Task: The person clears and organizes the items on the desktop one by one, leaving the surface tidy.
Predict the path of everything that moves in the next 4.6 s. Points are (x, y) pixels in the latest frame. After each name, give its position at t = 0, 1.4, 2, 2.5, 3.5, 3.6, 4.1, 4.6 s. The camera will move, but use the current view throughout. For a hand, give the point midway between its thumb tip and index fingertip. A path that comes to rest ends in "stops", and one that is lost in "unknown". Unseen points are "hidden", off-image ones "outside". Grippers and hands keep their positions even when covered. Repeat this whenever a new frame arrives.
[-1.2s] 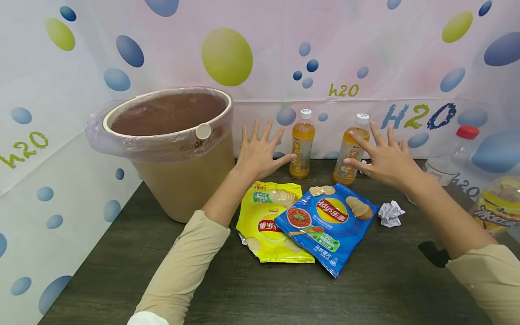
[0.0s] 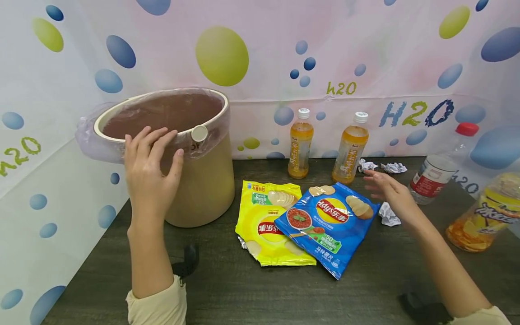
blue Lay's chip bag: (327, 224) (326, 223) (341, 235) (343, 236) (338, 227) stops
right hand: (371, 174) (361, 213) (363, 214) (364, 212) stops

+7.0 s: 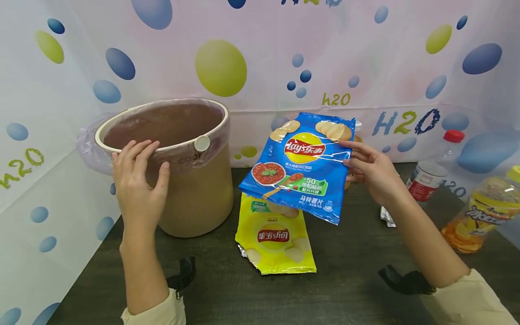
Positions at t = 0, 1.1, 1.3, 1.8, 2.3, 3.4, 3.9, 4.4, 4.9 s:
blue Lay's chip bag: (301, 162) (279, 139) (278, 138) (277, 137) (260, 125) (242, 115) (237, 115) (232, 118) (227, 124)
right hand: (341, 150) (326, 123) (324, 122) (324, 122) (303, 112) (271, 103) (260, 103) (248, 112) (242, 121)

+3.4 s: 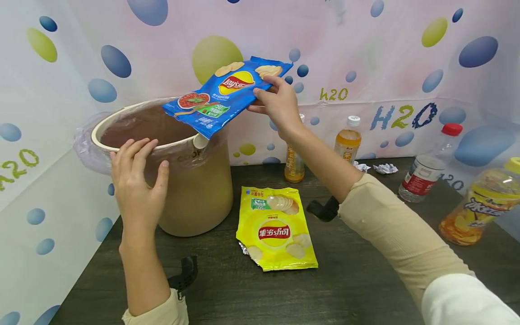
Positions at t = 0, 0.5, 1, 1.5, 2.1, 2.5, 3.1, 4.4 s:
blue Lay's chip bag: (227, 93) (223, 92) (218, 96) (212, 101) (204, 109) (199, 118) hidden hidden
right hand: (258, 81) (247, 81) (235, 90) (228, 99) (218, 110) (218, 111) (230, 119) (298, 191)

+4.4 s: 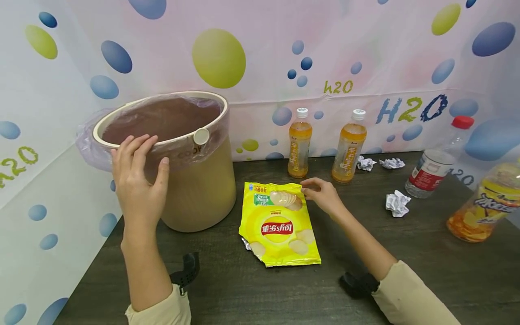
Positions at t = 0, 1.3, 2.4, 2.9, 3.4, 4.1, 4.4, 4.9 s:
yellow Lay's chip bag: (278, 225) (281, 222) (284, 214) (285, 213) (288, 206) (289, 197) (289, 193) (289, 180)
right hand: (301, 187) (304, 199) (312, 192) (314, 191) (319, 184) (323, 176) (325, 170) (329, 157)

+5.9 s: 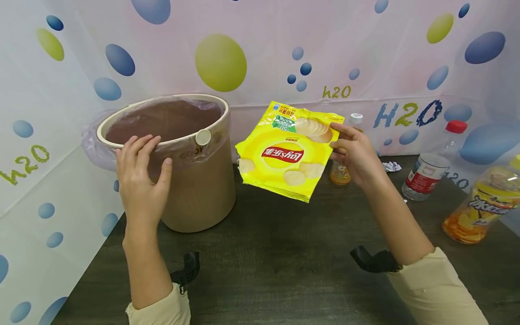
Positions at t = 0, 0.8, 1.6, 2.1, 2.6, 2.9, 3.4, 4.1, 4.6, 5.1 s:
yellow Lay's chip bag: (286, 150) (276, 128) (261, 111) (245, 104) (232, 99) (227, 99) (224, 102) (211, 113) (207, 119) hidden
right hand: (332, 132) (326, 112) (311, 100) (292, 93) (277, 88) (268, 89) (252, 91) (234, 108) (227, 116) (236, 118)

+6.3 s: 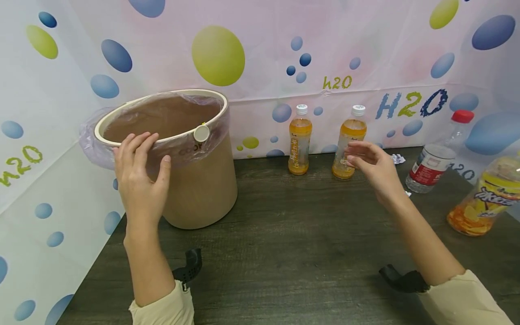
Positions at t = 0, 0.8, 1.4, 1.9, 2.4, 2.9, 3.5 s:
crumpled white paper ball: (397, 199) (397, 199) (397, 199) (398, 195) (398, 196) (396, 196) (377, 189)
right hand: (348, 150) (399, 175) (402, 183) (396, 191) (397, 193) (396, 193) (377, 186)

